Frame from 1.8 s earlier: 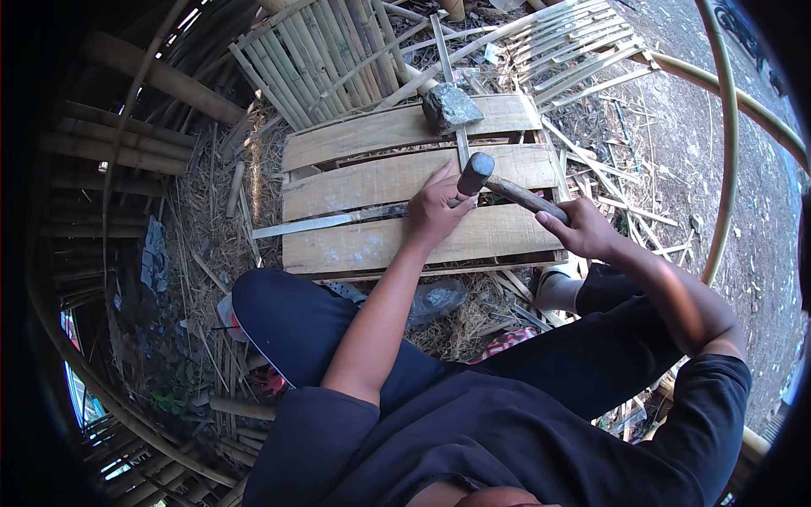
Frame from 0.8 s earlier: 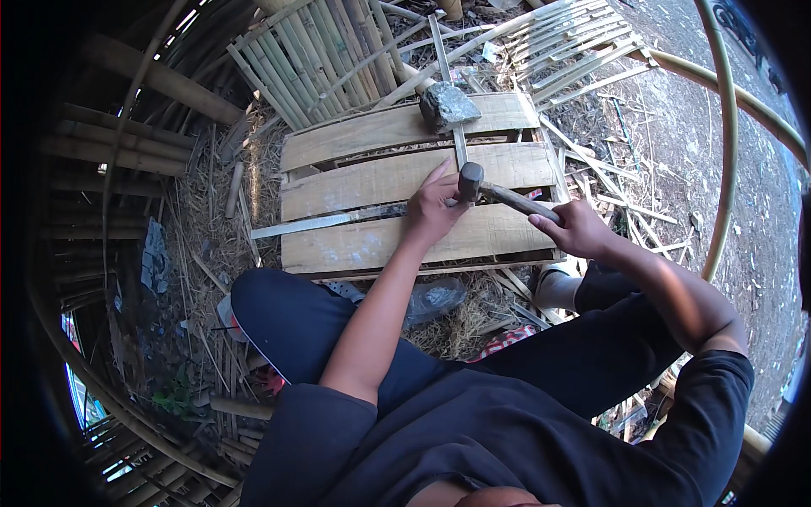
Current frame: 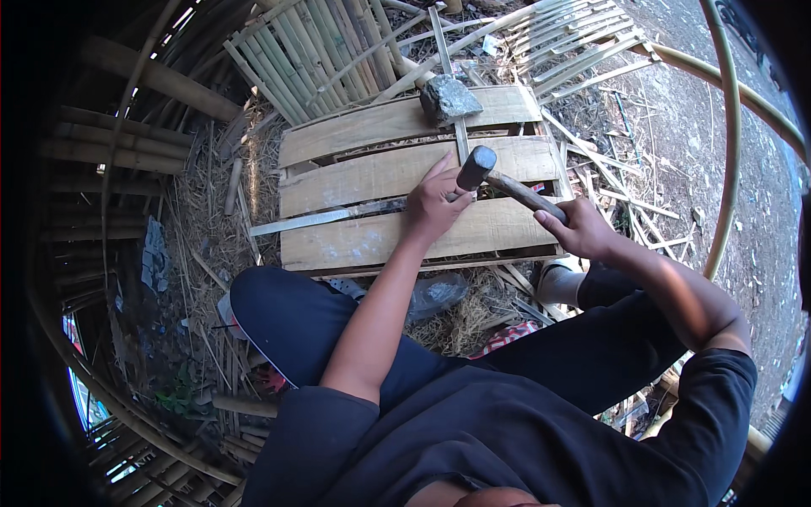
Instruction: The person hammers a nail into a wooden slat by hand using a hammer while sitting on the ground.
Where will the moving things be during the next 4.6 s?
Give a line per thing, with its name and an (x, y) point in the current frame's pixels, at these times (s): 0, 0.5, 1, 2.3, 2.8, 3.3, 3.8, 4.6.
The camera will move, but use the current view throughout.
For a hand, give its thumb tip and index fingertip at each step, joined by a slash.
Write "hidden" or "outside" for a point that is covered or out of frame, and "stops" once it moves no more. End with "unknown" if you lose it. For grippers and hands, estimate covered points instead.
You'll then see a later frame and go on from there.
hammer with wooden handle: (508, 184) (509, 168) (514, 162) (500, 192) (499, 198) (505, 193) (504, 201) (500, 198)
left hand: (470, 193)/(468, 190) (470, 192)/(460, 196) (470, 190)/(465, 189) (466, 196)/(466, 171) (469, 198)/(468, 170) (467, 199)/(470, 166) (471, 197)/(470, 177) (475, 198)/(468, 183)
right hand: (534, 216)/(560, 233) (534, 202)/(562, 230) (539, 191)/(568, 223) (529, 220)/(559, 234) (531, 225)/(561, 237) (538, 222)/(560, 231) stops

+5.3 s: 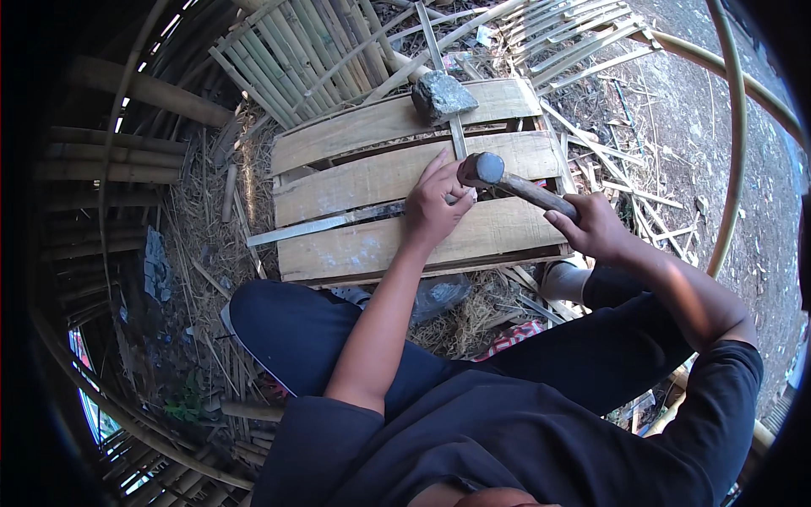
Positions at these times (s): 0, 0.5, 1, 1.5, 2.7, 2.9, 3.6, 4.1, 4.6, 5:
hammer with wooden handle: (517, 185) (503, 198) (505, 193) (507, 195) (504, 194) (511, 193) (505, 194) (515, 193) stops
left hand: (468, 195)/(460, 197) (469, 197)/(465, 180) (464, 198)/(468, 165) (466, 199)/(468, 163) (468, 197)/(466, 168) (466, 198)/(462, 161) (468, 195)/(463, 191) (469, 197)/(468, 166) (465, 195)/(462, 184) (468, 192)/(458, 199)

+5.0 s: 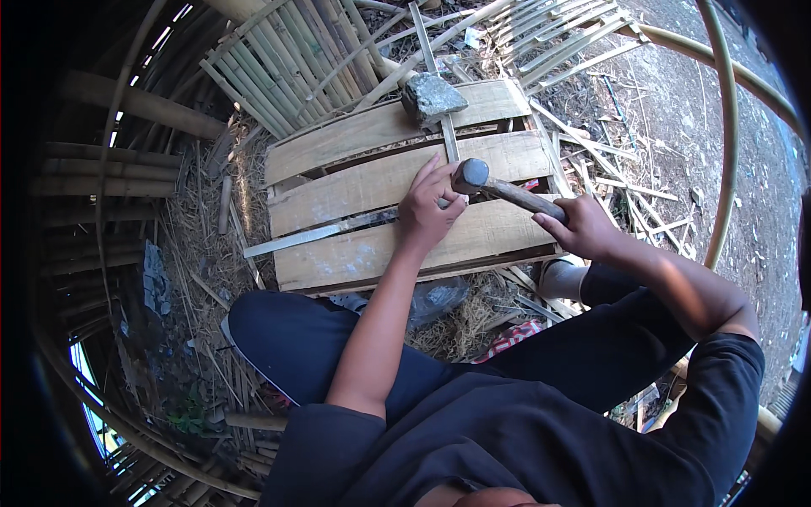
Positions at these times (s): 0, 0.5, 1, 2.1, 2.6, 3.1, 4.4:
hammer with wooden handle: (504, 190) (503, 194) (496, 198) (498, 169) (490, 135) (487, 118) (486, 174)
left hand: (461, 196)/(451, 204) (460, 201)/(457, 171) (459, 204)/(459, 170) (460, 197)/(450, 199) (457, 196)/(457, 176) (444, 194)/(454, 170) (448, 197)/(437, 194)
right hand: (534, 219)/(559, 226) (531, 223)/(560, 230) (530, 227)/(559, 233) (532, 194)/(568, 224) (521, 165)/(548, 209) (512, 154)/(540, 208) (502, 202)/(530, 223)

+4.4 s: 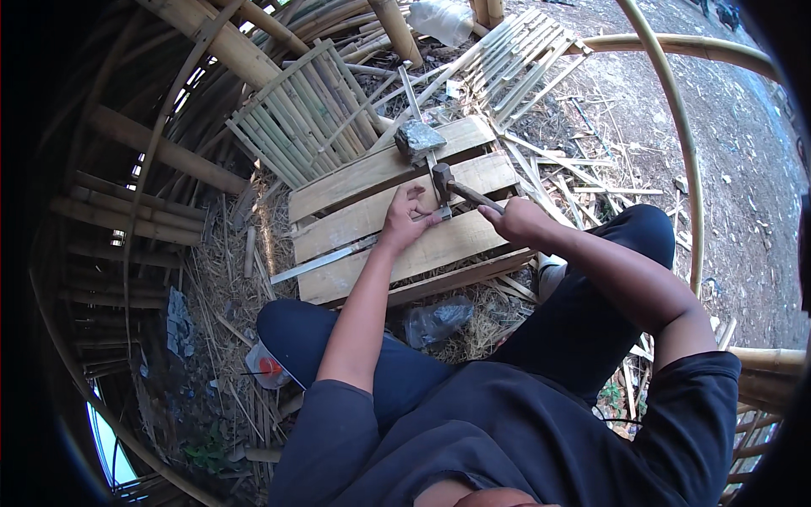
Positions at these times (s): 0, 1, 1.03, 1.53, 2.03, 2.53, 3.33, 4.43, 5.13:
hammer with wooden handle: (465, 191) (470, 179) (471, 179) (469, 188) (472, 168) (469, 176) (474, 187) (488, 179) (481, 194)
left hand: (439, 217)/(430, 217) (427, 222)/(445, 193) (428, 221)/(446, 195) (437, 221)/(452, 196) (435, 230)/(456, 202) (435, 228)/(457, 205) (433, 220)/(447, 207) (434, 217)/(448, 205) (436, 218)/(451, 200)
right hand: (479, 210)/(510, 227) (494, 193)/(533, 218) (495, 191)/(537, 214) (497, 195)/(537, 210) (497, 175)/(536, 199) (495, 182)/(536, 201) (504, 195)/(542, 209) (513, 200)/(536, 207) (508, 210)/(537, 232)

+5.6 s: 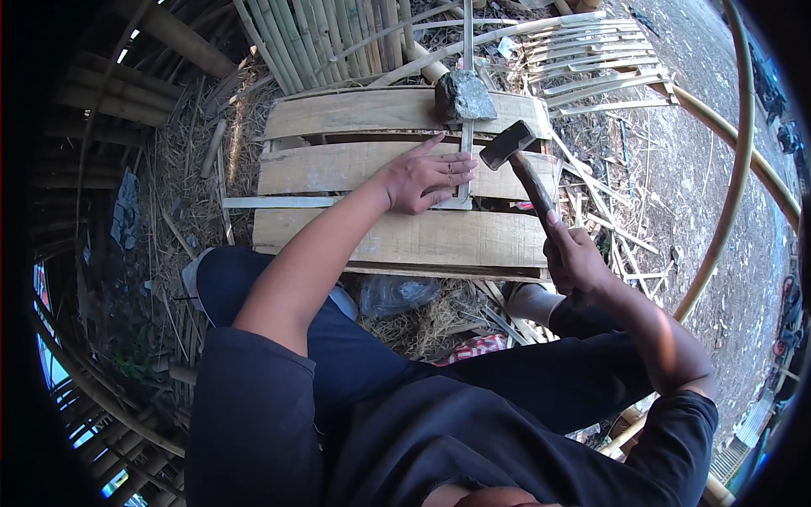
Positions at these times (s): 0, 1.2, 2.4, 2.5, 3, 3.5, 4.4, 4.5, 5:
hammer with wooden handle: (525, 172) (503, 202) (518, 195) (511, 196) (512, 192) (497, 199) (492, 198) stops
left hand: (445, 195)/(474, 178) (443, 194)/(454, 186) (442, 192)/(462, 183) (440, 194)/(457, 186) (444, 189)/(465, 175) (444, 188)/(452, 180) (446, 187)/(467, 164) (448, 182)/(465, 163) (442, 209)/(450, 193)
right hand: (550, 211)/(561, 258) (529, 233)/(543, 279) (541, 238)/(558, 258) (539, 235)/(557, 256) (533, 228)/(555, 263) (517, 231)/(544, 258) (509, 229)/(539, 251) stops

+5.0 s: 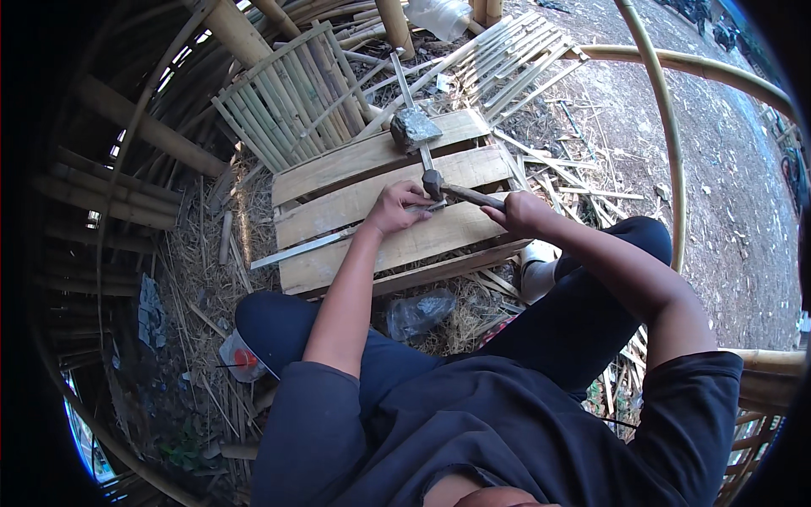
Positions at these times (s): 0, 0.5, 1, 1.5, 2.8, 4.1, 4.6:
hammer with wooden handle: (461, 193) (463, 190) (463, 192) (464, 191) (476, 158) (476, 168) (465, 194)
left hand: (429, 219)/(431, 204) (426, 199)/(423, 195) (426, 202)/(428, 195) (431, 192)/(430, 189) (435, 201)/(434, 192) (436, 203)/(435, 197) (439, 207)/(433, 203)
right hand: (482, 210)/(517, 222) (483, 209)/(518, 222) (482, 209)/(516, 222) (483, 209)/(518, 223) (495, 174)/(527, 209) (496, 185)/(533, 215) (491, 211)/(525, 233)

